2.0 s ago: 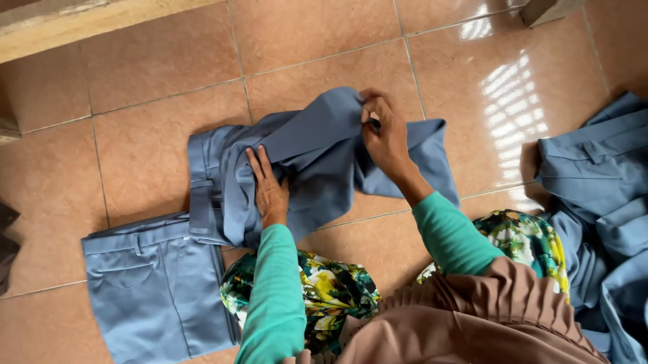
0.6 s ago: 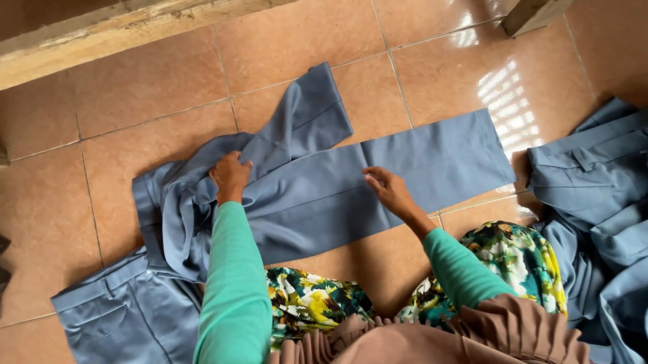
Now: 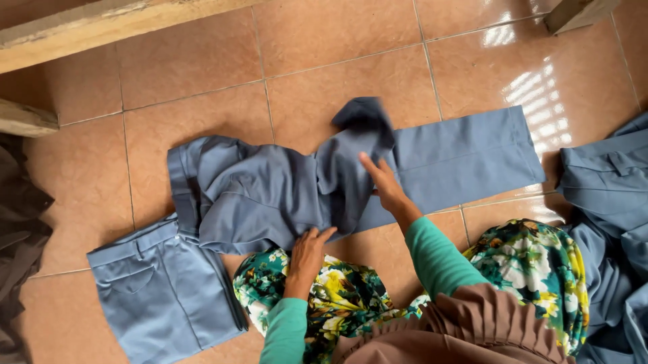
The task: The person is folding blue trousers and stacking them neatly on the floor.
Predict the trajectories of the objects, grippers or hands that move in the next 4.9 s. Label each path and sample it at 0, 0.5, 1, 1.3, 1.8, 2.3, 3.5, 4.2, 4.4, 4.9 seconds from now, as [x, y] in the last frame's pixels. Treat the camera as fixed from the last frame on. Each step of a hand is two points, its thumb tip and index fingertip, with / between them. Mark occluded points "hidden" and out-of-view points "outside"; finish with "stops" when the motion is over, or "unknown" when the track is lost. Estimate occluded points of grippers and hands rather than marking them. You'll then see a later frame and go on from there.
blue trousers: [339, 187] [335, 169] [342, 177] [352, 172] [352, 169] [357, 161] [438, 151] [366, 164] [361, 165] [369, 168]
left hand: [320, 245]/[334, 229] [265, 187]/[271, 166] [343, 221]/[351, 209] [346, 221]/[353, 206] [339, 217]/[344, 201] [303, 181]/[288, 170] [446, 212]/[457, 188] [375, 209]/[373, 201] [376, 220]/[376, 209] [379, 232]/[375, 228]
right hand: [357, 145]/[379, 155] [420, 73]/[414, 65] [496, 141]/[509, 140] [509, 156]/[532, 157] [532, 131]/[544, 147] [526, 131]/[530, 130] outside [417, 171]/[419, 160] [471, 161]/[500, 154] [500, 161]/[504, 160]

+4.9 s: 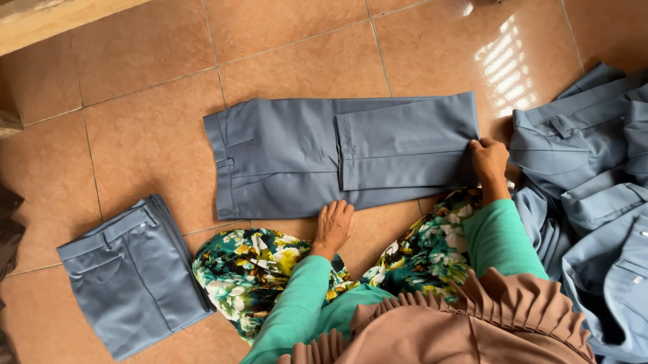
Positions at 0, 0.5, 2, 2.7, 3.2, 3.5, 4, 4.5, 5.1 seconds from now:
blue trousers: [342, 155] [341, 162] [348, 161] [283, 182] [339, 163] [337, 165] [343, 163] stops
left hand: [352, 218]/[348, 214] [351, 184]/[345, 166] [320, 205]/[303, 203] [282, 173]/[272, 149] [289, 208]/[272, 200] [288, 211]/[279, 207] [293, 216]/[285, 214] stops
right hand: [472, 141]/[477, 140] [458, 155]/[479, 144] [368, 230]/[369, 189] [347, 229]/[348, 230] [379, 226]/[392, 208] [378, 209]/[378, 187] [334, 165]/[335, 147] [343, 150]/[324, 130] [341, 143]/[320, 128]

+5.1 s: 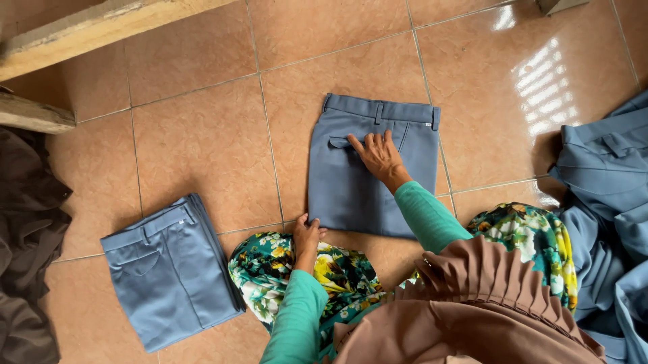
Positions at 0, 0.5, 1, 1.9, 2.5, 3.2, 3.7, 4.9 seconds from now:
blue trousers: [373, 167] [372, 169] [374, 166] [372, 185] [191, 250] [176, 273] [177, 271] [175, 250]
left hand: [316, 219]/[307, 215] [313, 223]/[304, 217] [312, 220]/[301, 215] [358, 215]/[349, 217] [185, 296]/[171, 294] [201, 320]/[193, 333] [203, 316]/[191, 335] [193, 253]/[166, 255]
right hand: [371, 149]/[351, 134] [368, 146]/[353, 136] [357, 158]/[358, 139] [425, 163]/[446, 157] [227, 164]/[233, 139] [220, 216]/[214, 195] [214, 215]/[196, 196] [213, 212]/[194, 194]

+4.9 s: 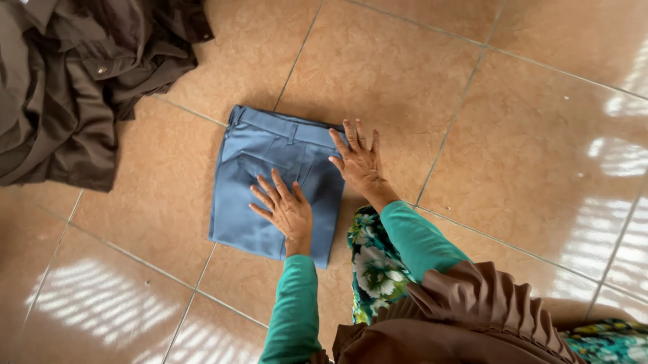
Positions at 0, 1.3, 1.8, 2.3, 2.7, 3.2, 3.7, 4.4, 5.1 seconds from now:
left hand: [294, 185]/[272, 171] [490, 193]/[486, 168] [644, 338]/outside outside outside outside outside outside [536, 156]/[500, 154]
right hand: [331, 157]/[331, 130] [529, 219]/[563, 207] outside outside outside outside outside outside [528, 282]/[551, 254]

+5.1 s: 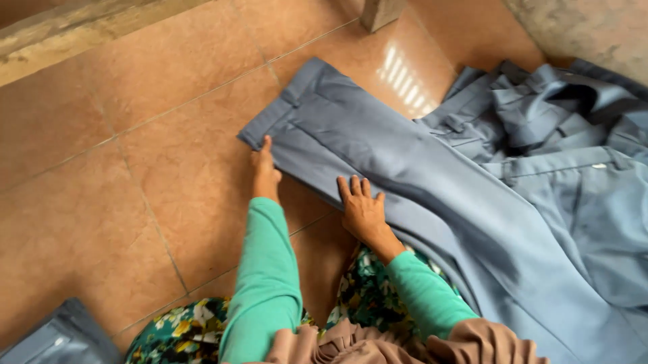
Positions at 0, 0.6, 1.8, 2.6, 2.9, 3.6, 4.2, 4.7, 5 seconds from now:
blue trousers: [435, 197] [329, 178] [229, 203] [230, 203] [232, 210] [234, 201] [244, 194] [276, 190] [302, 180]
left hand: [266, 131]/[258, 146] [135, 212]/[138, 227] [109, 264]/[127, 269] [246, 233]/[246, 225] [198, 222]/[200, 209] [233, 237]/[233, 230] [255, 241]/[254, 236] [314, 209]/[300, 190] [380, 188]/[371, 168]
right hand: [349, 211]/[342, 179] [265, 229]/[240, 211] [306, 242]/[284, 221] [359, 162]/[364, 150] [347, 132]/[350, 115] [360, 164]/[367, 155] [381, 162]/[393, 146] [421, 129]/[409, 103] [438, 101]/[427, 56]

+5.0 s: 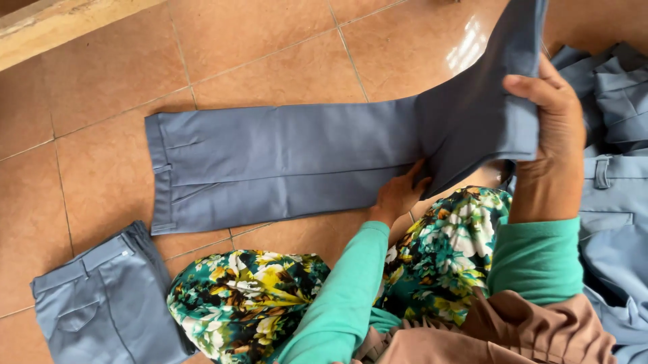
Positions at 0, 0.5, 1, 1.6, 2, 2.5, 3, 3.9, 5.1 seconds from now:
blue trousers: [354, 152] [303, 160] [299, 162] [302, 166] [304, 166] [340, 168] [323, 174] [326, 174] [300, 163]
left hand: [427, 182]/[422, 161] [306, 165]/[305, 165] [343, 168]/[339, 148] [325, 169]/[316, 150] [328, 199]/[320, 179] [385, 170]/[394, 168] [275, 196]/[268, 180] [284, 200]/[268, 185] [314, 157]/[321, 147]
right hand: [513, 90]/[510, 42] [340, 155]/[346, 135] [361, 145]/[359, 129] [429, 144]/[444, 124] [429, 161]/[434, 140] [373, 144]/[386, 101] [365, 179]/[368, 162] [358, 186]/[361, 163] [344, 219]/[344, 211]

